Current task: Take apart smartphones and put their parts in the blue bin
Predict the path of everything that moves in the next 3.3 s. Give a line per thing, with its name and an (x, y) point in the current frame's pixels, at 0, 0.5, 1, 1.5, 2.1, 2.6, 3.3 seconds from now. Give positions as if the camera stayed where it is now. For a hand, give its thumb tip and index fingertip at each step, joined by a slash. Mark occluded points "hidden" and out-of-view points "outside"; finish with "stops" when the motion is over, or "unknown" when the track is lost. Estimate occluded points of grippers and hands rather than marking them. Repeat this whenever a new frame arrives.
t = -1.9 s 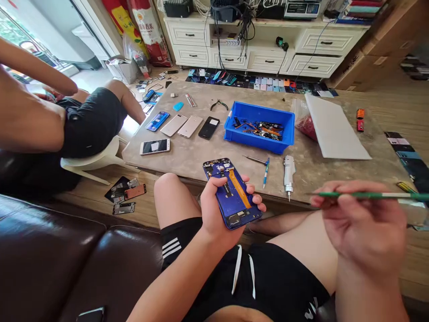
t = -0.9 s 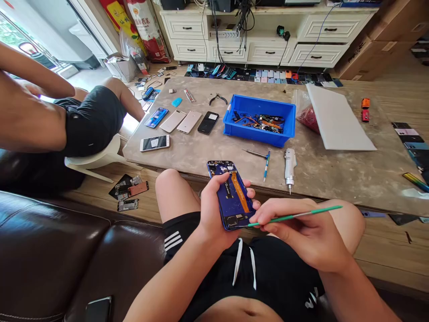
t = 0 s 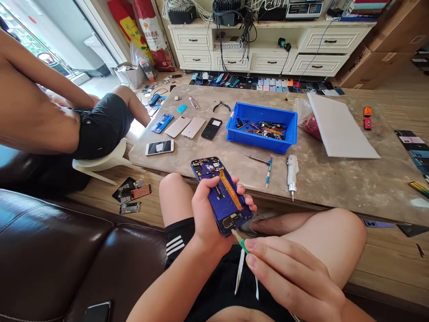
opened blue smartphone: (221, 195) (222, 196) (215, 198) (218, 200) (222, 205) (217, 199) (219, 200)
green-handled pry tool: (268, 280) (299, 257) (300, 202) (247, 228) (254, 216) (367, 171) (308, 240)
orange flex cable: (231, 190) (231, 191) (225, 193) (226, 197) (229, 204) (224, 196) (228, 197)
left hand: (219, 177)/(236, 180) (221, 183)/(236, 182) (215, 188)/(231, 181) (219, 190)/(231, 189) (223, 196)/(233, 196) (214, 189)/(231, 186) (215, 189)/(238, 184)
right hand: (266, 301)/(248, 270) (268, 249)/(255, 244) (290, 204)/(275, 213) (240, 228)/(228, 223) (239, 216)/(238, 217) (344, 161)/(345, 158) (271, 236)/(261, 228)

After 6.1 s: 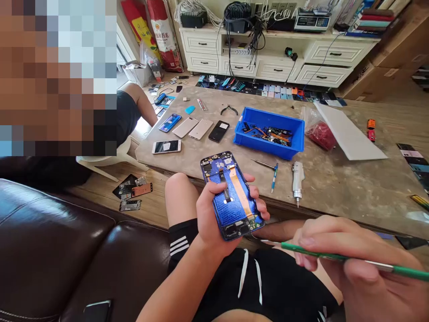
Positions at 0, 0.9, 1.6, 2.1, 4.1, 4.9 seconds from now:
opened blue smartphone: (232, 195) (241, 205) (230, 206) (231, 203) (208, 210) (241, 230)
green-handled pry tool: (359, 262) (334, 274) (288, 282) (340, 217) (299, 139) (299, 207)
orange flex cable: (241, 192) (250, 204) (238, 200) (241, 201) (276, 135) hidden
left hand: (227, 183)/(251, 178) (238, 191)/(260, 194) (223, 188)/(240, 187) (227, 189)/(251, 190) (194, 189)/(231, 197) (225, 207)/(269, 226)
right hand: (362, 273)/(309, 246) (287, 261)/(277, 253) (279, 278)/(271, 258) (305, 220)/(288, 219) (290, 130)/(283, 136) (273, 204)/(264, 196)

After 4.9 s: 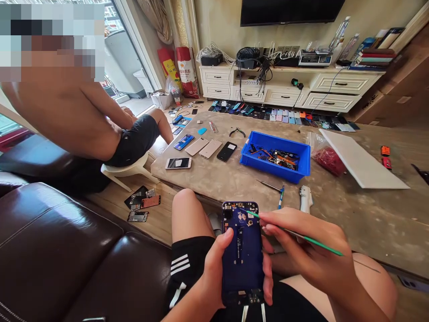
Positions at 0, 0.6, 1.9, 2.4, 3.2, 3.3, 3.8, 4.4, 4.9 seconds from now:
opened blue smartphone: (242, 252) (244, 262) (254, 251) (253, 249) (252, 246) (252, 245) (249, 243) (252, 244) (242, 237)
green-handled pry tool: (295, 233) (305, 244) (281, 246) (280, 244) (285, 243) (287, 240) (287, 218) (278, 238) (294, 230)
left hand: (228, 227)/(270, 252) (229, 231)/(273, 260) (256, 258)/(276, 266) (258, 265)/(271, 263) (256, 256)/(260, 247) (254, 255)/(258, 243) (253, 252)/(258, 241) (255, 249)/(257, 244) (245, 242)/(253, 232)
right hand: (273, 228)/(262, 220) (277, 237)/(267, 228) (270, 242)/(263, 224) (262, 223)/(253, 211) (264, 218)/(254, 210) (264, 216)/(254, 209) (260, 211)/(252, 209) (261, 217)/(250, 207) (270, 213)/(262, 206)

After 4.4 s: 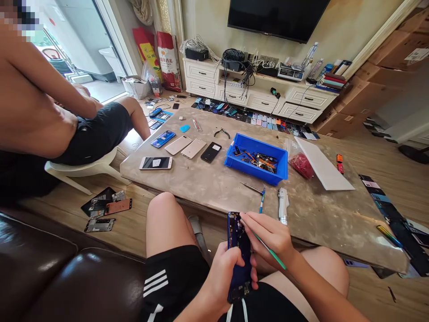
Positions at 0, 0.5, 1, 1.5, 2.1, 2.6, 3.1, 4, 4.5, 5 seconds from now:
opened blue smartphone: (239, 254) (230, 248) (224, 268) (225, 269) (227, 256) (233, 256) (232, 255) (216, 247) (205, 244) (199, 235)
green-handled pry tool: (267, 248) (282, 238) (287, 187) (289, 164) (333, 250) (303, 257) (300, 279) outside outside hidden
left hand: (243, 259)/(245, 253) (233, 255)/(241, 241) (219, 271)/(250, 258) (221, 275)/(252, 261) (200, 228)/(254, 249) (205, 223)/(260, 251) (210, 225)/(254, 245) (202, 224)/(234, 230) (197, 227)/(218, 229) (187, 220)/(209, 218)
right hand: (249, 225)/(239, 216) (258, 221)/(251, 215) unknown

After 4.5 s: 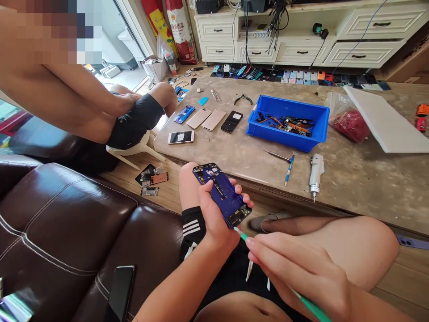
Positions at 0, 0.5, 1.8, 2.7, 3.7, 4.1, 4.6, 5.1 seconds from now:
opened blue smartphone: (222, 194) (216, 187) (229, 153) (248, 122) (259, 122) (264, 123) (269, 109) (270, 103)
green-handled pry tool: (282, 279) hidden (289, 200) (282, 147) (306, 122) (316, 107) (363, 89) (349, 99)
left hand: (214, 181)/(234, 183) (205, 175)/(225, 174) (224, 141)/(238, 144) (242, 112)/(253, 115) (255, 112)/(267, 118) (257, 112)/(272, 117) (264, 98)/(290, 98) (263, 93)/(291, 92)

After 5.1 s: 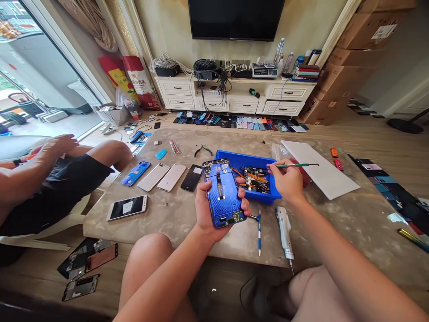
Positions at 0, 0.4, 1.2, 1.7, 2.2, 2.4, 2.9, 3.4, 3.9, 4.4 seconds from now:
opened blue smartphone: (223, 192) (221, 192) (221, 192) (216, 191) (219, 192) (227, 197) (242, 208) (241, 207) (229, 199) (229, 196)
green-handled pry tool: (292, 165) (299, 175) (295, 220) (279, 210) (291, 203) (293, 187) (279, 195) (281, 198) (305, 188) (321, 167)
left hand: (214, 181)/(241, 180) (211, 180)/(239, 178) (208, 181)/(239, 179) (203, 180)/(233, 175) (208, 183)/(237, 178) (221, 190)/(250, 186) (240, 198)/(261, 207) (240, 197)/(260, 202) (229, 188)/(243, 192) (222, 184)/(246, 187)
right hand: (270, 162)/(270, 165) (277, 172)/(272, 173) (260, 219)/(257, 217) (256, 213)/(256, 210) (274, 201)/(267, 213) (275, 190)/(265, 191) (260, 193)/(254, 188) (261, 190)/(256, 188) (271, 185)/(270, 191) (303, 163)/(288, 165)

